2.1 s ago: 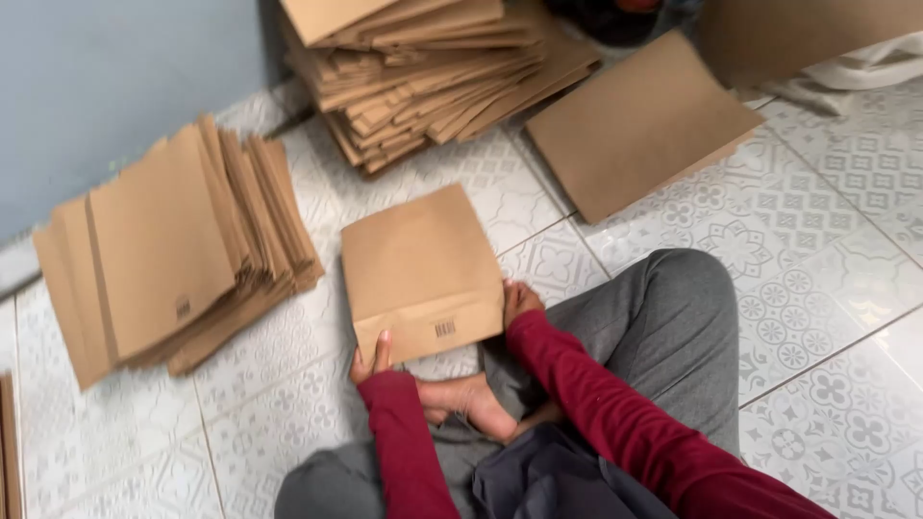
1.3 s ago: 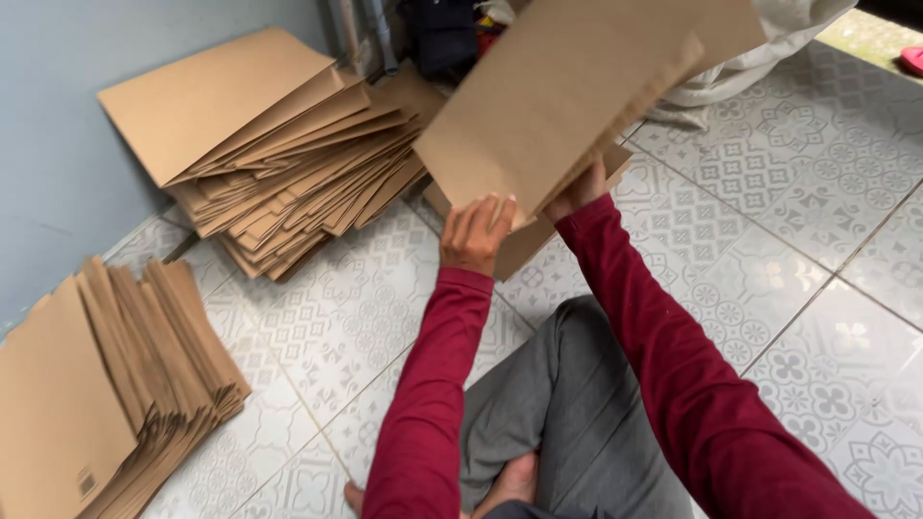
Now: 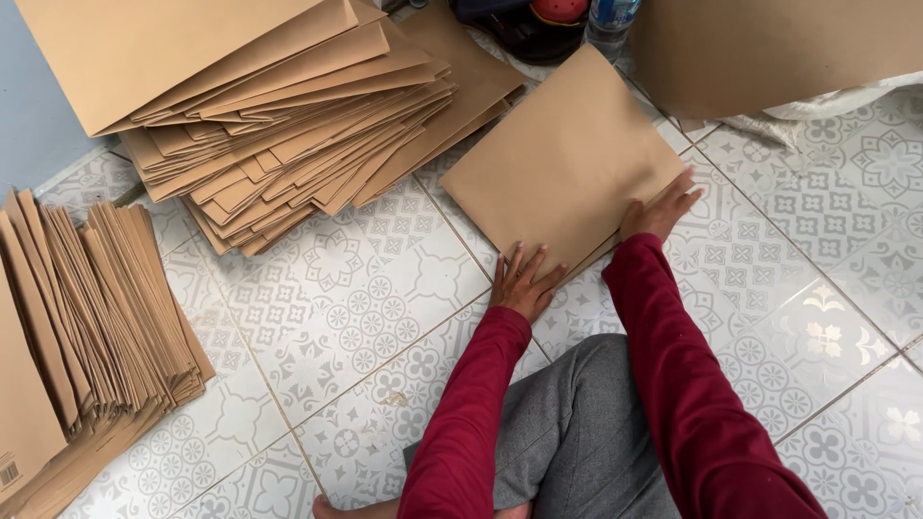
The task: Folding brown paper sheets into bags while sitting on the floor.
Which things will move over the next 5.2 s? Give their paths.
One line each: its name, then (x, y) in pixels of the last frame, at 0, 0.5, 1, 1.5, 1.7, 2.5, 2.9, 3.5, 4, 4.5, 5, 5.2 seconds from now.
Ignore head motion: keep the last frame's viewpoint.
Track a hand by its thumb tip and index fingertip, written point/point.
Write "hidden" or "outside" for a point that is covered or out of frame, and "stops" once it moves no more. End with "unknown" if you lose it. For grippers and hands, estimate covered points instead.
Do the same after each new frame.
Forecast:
folded brown paper bag: (565, 166) (514, 151) stops
brown paper bag with barcode: (17, 396) (17, 396) (17, 396) (17, 396) (17, 396) outside (78, 274) (184, 258) (169, 378) (157, 344) (186, 342) (177, 352)
left hand: (554, 287)/(568, 266) (556, 283)/(568, 262) (369, 291)/(349, 262) (84, 443)/(15, 459) (91, 429)/(29, 441) outside outside (214, 435)/(146, 389) (229, 452)/(83, 423) (168, 408)/(123, 422) (169, 409)/(137, 421) (168, 428)/(139, 435)
right hand: (637, 204)/(690, 168) (632, 202)/(640, 174) (556, 166)/(557, 139) (112, 319)/(36, 333) (78, 346)/(21, 377) outside (56, 57)/(33, 49) (155, 154)/(166, 172) outside (197, 435)/(174, 397) (249, 391)/(251, 377) (239, 408)/(255, 383)

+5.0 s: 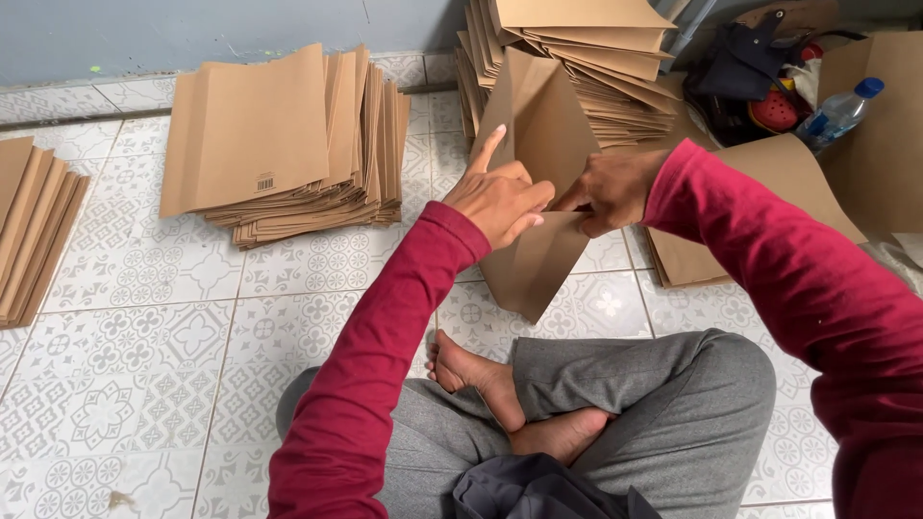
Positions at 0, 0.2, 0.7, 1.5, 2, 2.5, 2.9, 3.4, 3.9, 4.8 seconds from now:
brown paper bag with barcode: (537, 187) (530, 189) (540, 178) (532, 173) (524, 170) (513, 174) (510, 174) (507, 179) (529, 175) (528, 173)
left hand: (534, 212)/(524, 205) (530, 222)/(518, 214) (549, 217)/(554, 196) (544, 208)/(552, 189) (536, 234)/(562, 173) (524, 233)/(542, 174) (532, 228)/(548, 191) (536, 236)/(546, 216) (531, 241)/(540, 229) (535, 225)/(533, 214)
right hand: (583, 232)/(589, 224) (579, 236)/(594, 228) (581, 207)/(569, 172) (590, 194)/(581, 191) (574, 233)/(556, 188) (572, 239)/(554, 179) (575, 237)/(574, 200) (588, 223)/(558, 170) (596, 184)/(541, 162) (568, 244)/(563, 204)

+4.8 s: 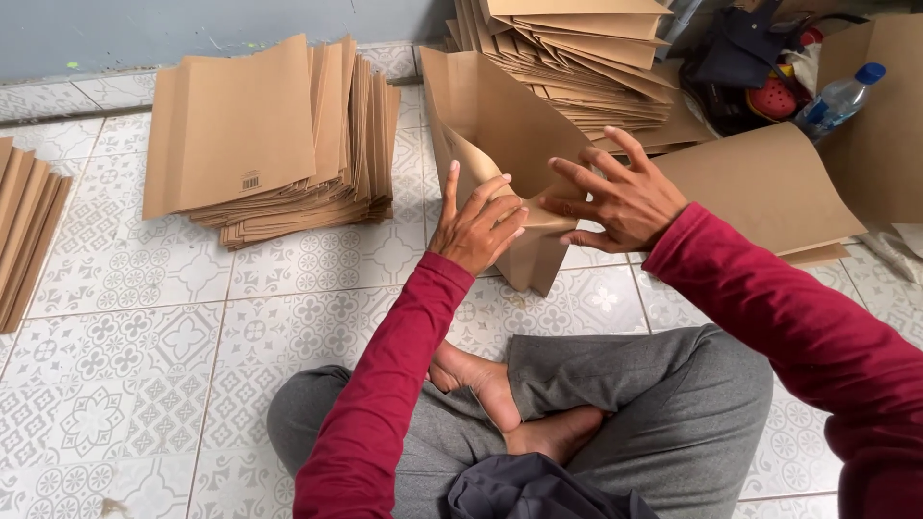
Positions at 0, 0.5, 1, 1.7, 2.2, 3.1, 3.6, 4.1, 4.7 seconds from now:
brown paper bag with barcode: (516, 170) (505, 167) (506, 168) (551, 183) (555, 176) (567, 189) (554, 183) (565, 197) (548, 190)
left hand: (524, 223)/(522, 211) (523, 222)/(519, 225) (531, 225)/(526, 237) (528, 252)/(525, 255) (534, 257)/(535, 263) (515, 230)/(510, 188) (502, 217)/(501, 201) (500, 215)/(506, 210) (483, 216)/(483, 214)
right hand: (558, 242)/(552, 201) (561, 223)/(553, 220) (539, 233)/(541, 231) (565, 244)/(559, 225) (550, 241)/(545, 245) (534, 190)/(544, 146) (531, 192)/(525, 166) (518, 187)/(523, 175) (500, 193)/(499, 190)

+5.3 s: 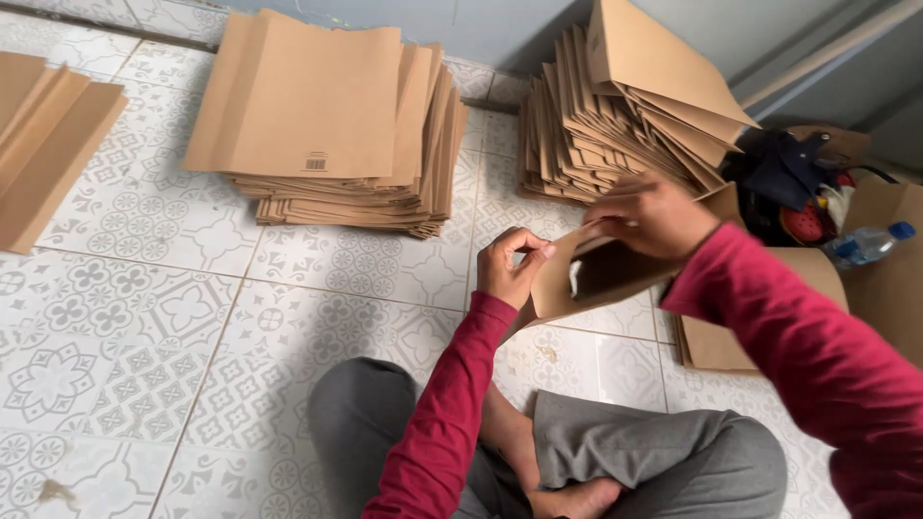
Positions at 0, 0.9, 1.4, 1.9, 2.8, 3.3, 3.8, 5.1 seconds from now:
brown paper bag with barcode: (613, 262) (617, 253) (630, 267) (620, 261) (618, 261) (605, 258) (630, 273) (638, 267)
left hand: (553, 248)/(549, 250) (619, 298)/(625, 243) (613, 295)/(602, 283) (608, 283)/(615, 279) (608, 322)/(600, 317) (602, 316)/(590, 320) (603, 334)/(600, 335) (604, 312)/(600, 286)
right hand: (593, 225)/(592, 223) (650, 275)/(643, 205) (650, 322)/(640, 313) (656, 299)/(663, 254) (635, 333)/(632, 324) (619, 320)/(628, 322) (635, 359)/(639, 322) (653, 319)/(661, 321)

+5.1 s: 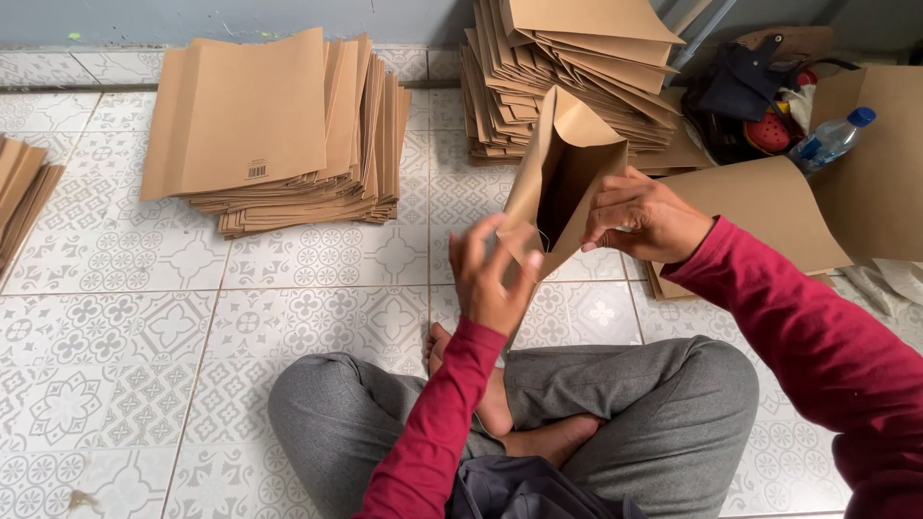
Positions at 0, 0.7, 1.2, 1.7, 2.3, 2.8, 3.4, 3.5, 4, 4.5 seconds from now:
brown paper bag with barcode: (560, 202) (564, 226) (558, 223) (561, 224) (561, 217) (519, 273) (499, 258) stops
left hand: (539, 250)/(531, 228) (507, 228)/(515, 227) (515, 217)/(519, 204) (512, 220)/(522, 219) (467, 218)/(480, 215) (442, 326)/(449, 312) (428, 324)/(445, 299) (429, 320)/(448, 297) (432, 320)/(444, 303) (428, 327)/(441, 311)
right hand: (580, 247)/(589, 248) (526, 203)/(532, 198) (527, 206)/(523, 191) (518, 212)/(521, 206) (625, 180)/(621, 116) (598, 324)/(594, 320) (556, 317)/(558, 293) (557, 316)/(551, 292) (560, 317)/(553, 297) (553, 312)/(547, 296)

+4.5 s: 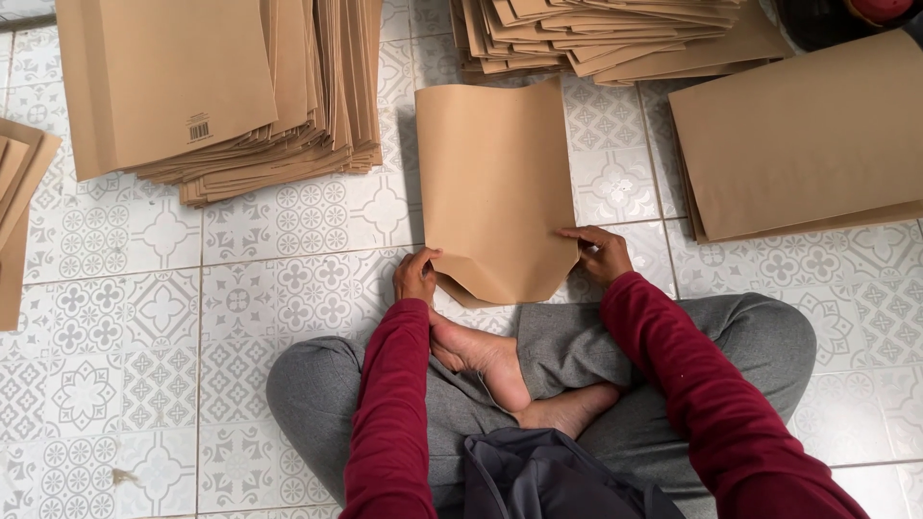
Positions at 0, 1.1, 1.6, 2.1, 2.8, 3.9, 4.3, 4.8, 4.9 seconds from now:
brown paper bag with barcode: (496, 190) (502, 195) (502, 208) (501, 216) (501, 212) (499, 191) (500, 185) (502, 195) (501, 196)
left hand: (430, 269)/(441, 253) (439, 264)/(444, 262) (440, 267)/(418, 283) (438, 289)/(437, 281) (441, 281)/(440, 274) (451, 254)/(452, 226) (451, 246)/(446, 220) (469, 249)/(442, 224) (472, 250)/(442, 226)
right hand: (567, 247)/(558, 230) (586, 254)/(564, 247) (583, 262)/(574, 259) (564, 278)/(566, 264) (580, 277)/(560, 251) (562, 231)/(567, 204) (563, 234)/(556, 205) (538, 244)/(538, 213) (524, 246)/(525, 215)

